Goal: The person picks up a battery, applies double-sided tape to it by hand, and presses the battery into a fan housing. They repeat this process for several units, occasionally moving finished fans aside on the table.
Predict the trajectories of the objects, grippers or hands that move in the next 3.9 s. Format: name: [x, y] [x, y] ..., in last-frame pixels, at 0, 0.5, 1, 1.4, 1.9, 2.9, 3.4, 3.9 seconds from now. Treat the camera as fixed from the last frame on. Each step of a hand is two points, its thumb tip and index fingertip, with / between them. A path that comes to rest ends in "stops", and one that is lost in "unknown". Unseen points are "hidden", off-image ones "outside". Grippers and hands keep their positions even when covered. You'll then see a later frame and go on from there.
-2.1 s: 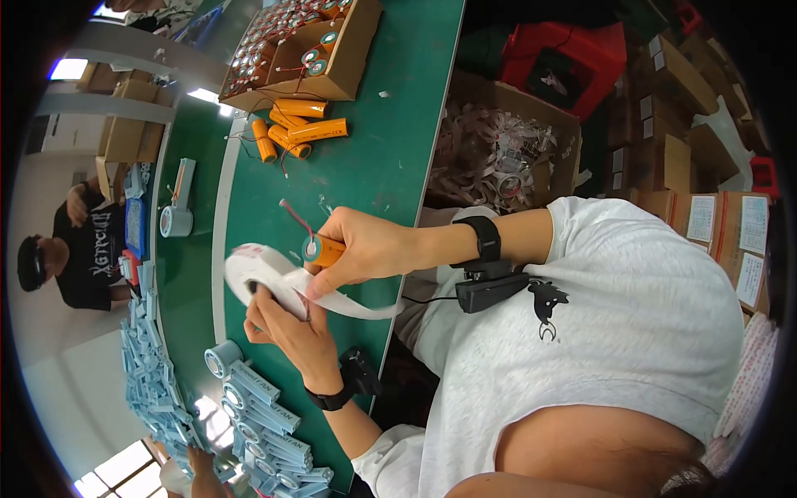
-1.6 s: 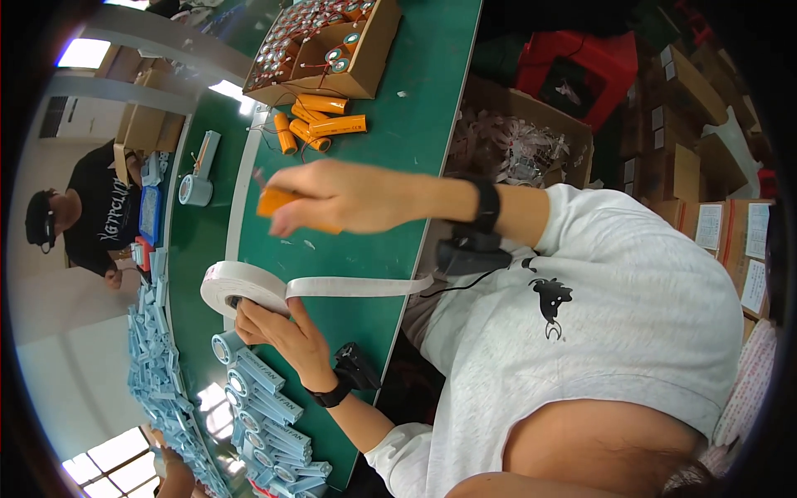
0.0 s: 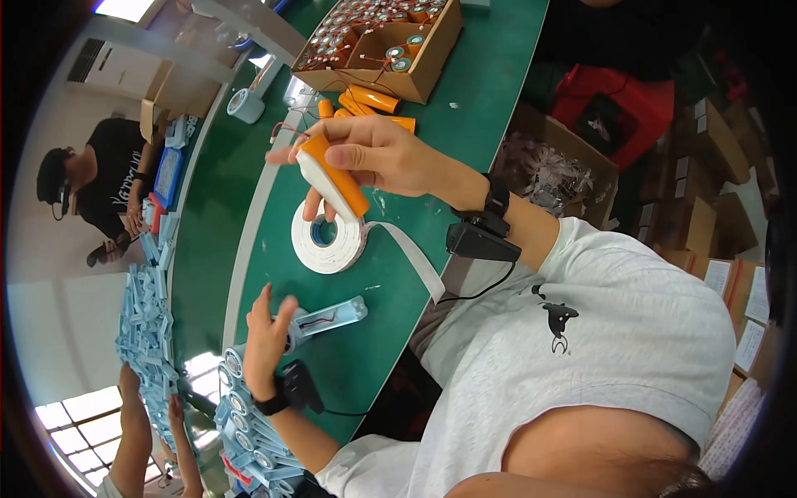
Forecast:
orange battery with wires: [334, 177] [298, 301] [304, 312] [308, 320] [313, 330] [331, 318] [322, 304] hidden
light blue handheld fan housing: [321, 321] [309, 328] [275, 356] [263, 359] [283, 358] [300, 344] [328, 353] [393, 340]
left hand: [296, 309]/[277, 302] [327, 335]/[313, 319] [318, 326]/[305, 326] [302, 317]/[293, 315] [305, 319]/[297, 314] [308, 340]/[276, 308] [292, 332]/[260, 300] [297, 313]/[263, 268]
right hand: [330, 150]/[289, 155] [313, 307]/[270, 301] [330, 327]/[314, 325] [331, 320]/[326, 313] [322, 330]/[310, 329] [353, 319]/[303, 297] [349, 311]/[309, 278] [320, 300]/[305, 291]

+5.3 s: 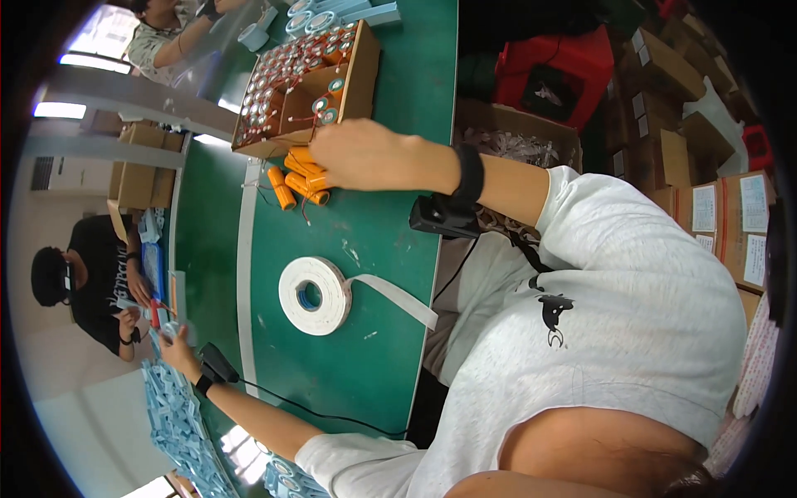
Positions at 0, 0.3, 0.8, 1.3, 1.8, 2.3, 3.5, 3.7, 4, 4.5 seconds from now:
white double-sided tape roll: [314, 295] [314, 295] [261, 296] [253, 341] [264, 343] [310, 296] [307, 314] stops
orange battery with wires: [321, 181] [341, 182] [342, 262] [304, 243] [257, 296] [275, 75] [323, 357] [314, 398] hidden hidden
light blue handheld fan housing: [173, 311] [205, 219] stops
light blue handheld fan housing: hidden hidden hidden hidden hidden hidden [324, 389] [324, 386] [305, 411] [320, 393]
left hand: [185, 327]/[166, 326] [255, 298]/[216, 283] [312, 310]/[268, 302] [292, 339]/[244, 348] [305, 324]/[273, 335] [336, 317]/[316, 314] [336, 388]/[313, 379] [340, 379]/[326, 368] [328, 375]/[319, 376] [314, 371]/[311, 367]
right hand: [328, 176]/[328, 162] [335, 201]/[337, 192] [327, 308]/[339, 293] [280, 270]/[279, 261] [231, 295]/[230, 293] [236, 74]/[238, 71] [345, 348]/[322, 338] [341, 381]/[320, 373] [347, 367]/[341, 365] [341, 357]/[334, 355]

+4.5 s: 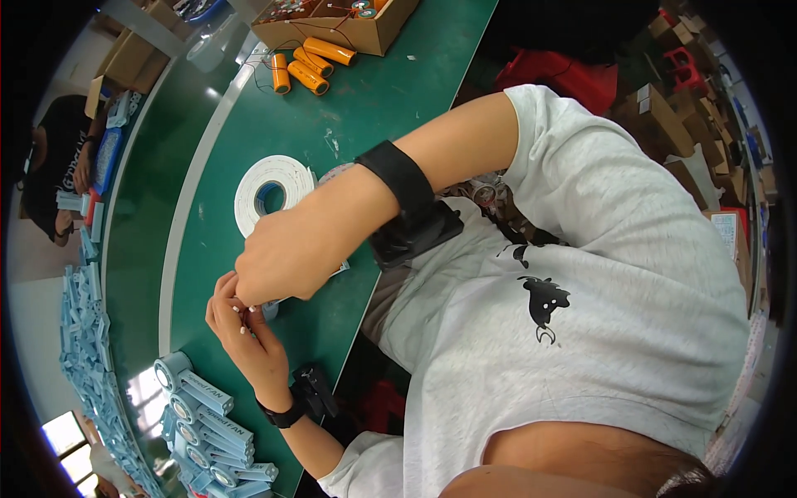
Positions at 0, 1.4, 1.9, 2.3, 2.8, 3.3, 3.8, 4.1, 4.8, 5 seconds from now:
white double-sided tape roll: [275, 197] [275, 197] [275, 197] [275, 197] [275, 197] [278, 216] [169, 268] [167, 276] [217, 251] [271, 235]
orange battery with wires: hidden [307, 312] [294, 309] [249, 244] [155, 178] [179, 92] stops
orange battery with wires: [280, 73] [280, 73] [280, 73] [280, 73] [262, 112] [244, 158] [280, 211] [258, 158] [230, 177] [281, 10]
light blue handheld fan housing: [274, 299] [290, 329] [268, 326] [222, 253] [151, 189] [173, 94] stops
left hand: [249, 303]/[247, 297] [244, 303]/[238, 288] [269, 317]/[226, 281] [204, 302]/[148, 271] [142, 216]/[114, 207] [305, 257]/[262, 235] [223, 275]/[168, 274] [213, 291]/[165, 292] [263, 263]/[226, 256] [309, 246]/[281, 225]
right hand: [289, 288]/[280, 285] [295, 291]/[284, 291] [310, 295]/[289, 303] [260, 261]/[208, 242] [248, 93]/[254, 85] [254, 158]/[236, 153] [280, 274]/[291, 260] [242, 202]/[260, 209] [197, 161]/[198, 165] outside

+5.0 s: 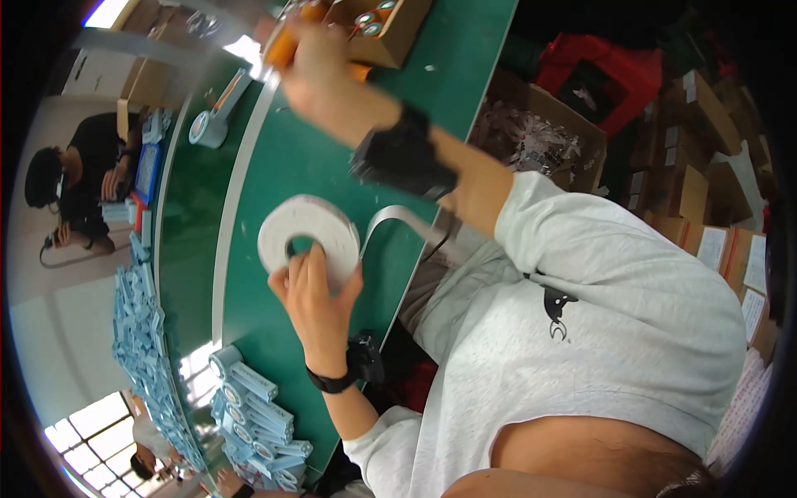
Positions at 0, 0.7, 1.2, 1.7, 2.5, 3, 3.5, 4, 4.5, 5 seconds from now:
white double-sided tape roll: [308, 245] [315, 227] [315, 227] [315, 227] [315, 227] [315, 227] [315, 227] [290, 228] [223, 276] [245, 262]
orange battery with wires: [289, 40] [269, 267] [289, 304] [307, 305] [325, 306] [243, 288] [211, 165] stops
orange battery with wires: [323, 105] [323, 105] [323, 105] [323, 105] [323, 105] [323, 105] [335, 152] [352, 213] [352, 185] [241, 216]
light blue handheld fan housing: [240, 371] [276, 335] [304, 318] [287, 339] [305, 322] [227, 304] [206, 187] stops
left hand: [346, 246]/[320, 230] [256, 324]/[234, 317] [307, 341]/[289, 322] [283, 329]/[281, 333] [304, 328]/[269, 311] [232, 303]/[196, 279] [206, 218]/[175, 203] [325, 250]/[290, 232] [263, 269]/[222, 272] [286, 264]/[253, 257]
right hand: [300, 24]/[297, 23] [298, 265]/[268, 253] [303, 317]/[278, 306] [310, 318]/[300, 319] [316, 313]/[312, 307] [251, 286]/[238, 282] [309, 143]/[309, 135] [335, 266]/[344, 249] [336, 207]/[325, 204] [236, 229]/[241, 223]

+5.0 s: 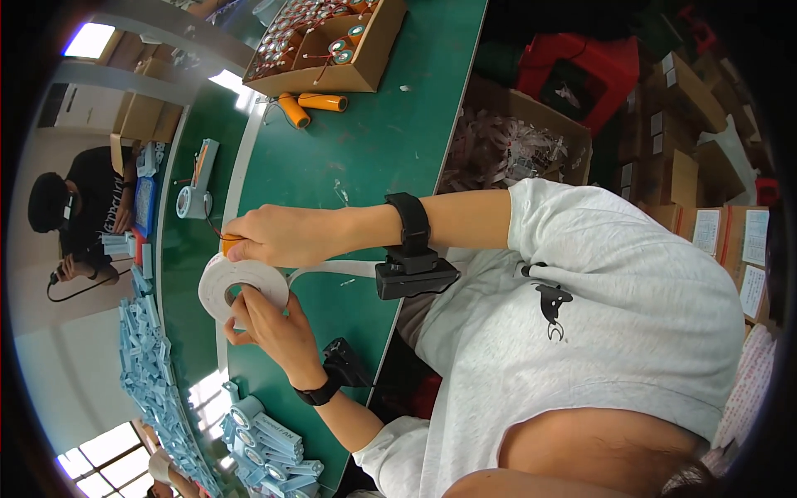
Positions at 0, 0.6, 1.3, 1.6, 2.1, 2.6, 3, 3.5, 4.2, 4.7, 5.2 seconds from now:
white double-sided tape roll: [243, 290] [302, 258] [309, 248] [309, 248] [309, 248] [309, 248] [309, 248] [309, 248] [309, 248] [287, 264] [214, 339]
orange battery with wires: [234, 244] [245, 42] [251, 230] [256, 333] [283, 348] [288, 338] [292, 331] [297, 322] [218, 148] stops
orange battery with wires: [294, 111] [294, 111] [294, 111] [294, 111] [294, 111] [294, 111] [294, 111] [294, 111] [279, 125] [366, 210] [374, 236]
light blue handheld fan housing: [263, 422] [263, 422] [294, 385] [307, 374] [322, 339] [296, 364] [299, 375] [278, 348] [215, 173] stops
left hand: [285, 289]/[251, 284] [331, 274]/[301, 265] [279, 377]/[246, 372] [312, 381]/[268, 357] [327, 354]/[318, 338] [292, 350]/[291, 346] [306, 351]/[283, 343] [285, 340]/[237, 324] [249, 265]/[225, 246] [318, 268]/[275, 259] [249, 308]/[211, 319]
right hand: [231, 257]/[236, 251] [234, 11]/[212, 18] [254, 198]/[220, 191] [301, 329]/[271, 330] [315, 344]/[293, 342] [332, 331]/[326, 328] [332, 325]/[320, 325] [320, 299]/[304, 301] [281, 141]/[283, 134] [340, 258]/[347, 242] [357, 263]/[348, 240]

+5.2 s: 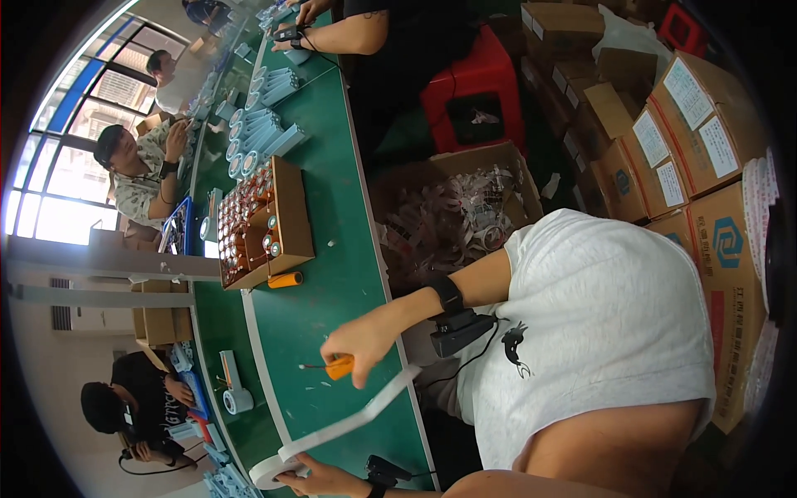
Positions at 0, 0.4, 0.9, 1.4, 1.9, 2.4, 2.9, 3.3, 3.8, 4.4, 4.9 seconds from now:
white double-sided tape roll: [279, 471] [299, 430] [296, 426] [303, 429] [320, 411] [314, 402] stops
orange battery with wires: [341, 366] [310, 350] [297, 380] [283, 406] [264, 343] [252, 355] [277, 368] [307, 431] [326, 454] [347, 449] hidden
light blue handheld fan housing: outside outside outside outside outside outside outside [361, 456] [371, 456] [361, 445] [356, 455]
left hand: [301, 442]/[276, 459] [326, 419]/[295, 432] [335, 414]/[307, 423] [339, 411]/[314, 417] [344, 407]/[316, 410] [309, 493]/outside outside [344, 458]/[329, 465] [376, 466]/[361, 459] [361, 448]/[352, 447] [347, 448]/[343, 443]
right hand: [355, 383]/[343, 370] [300, 365]/[302, 362] [291, 390]/[283, 381] [284, 418]/[276, 402] [247, 338]/[243, 331] [250, 353]/[224, 335] [295, 372]/[269, 367] [320, 431]/[296, 433] [342, 449]/[329, 458] [363, 445]/[353, 450] [367, 435]/[361, 434]

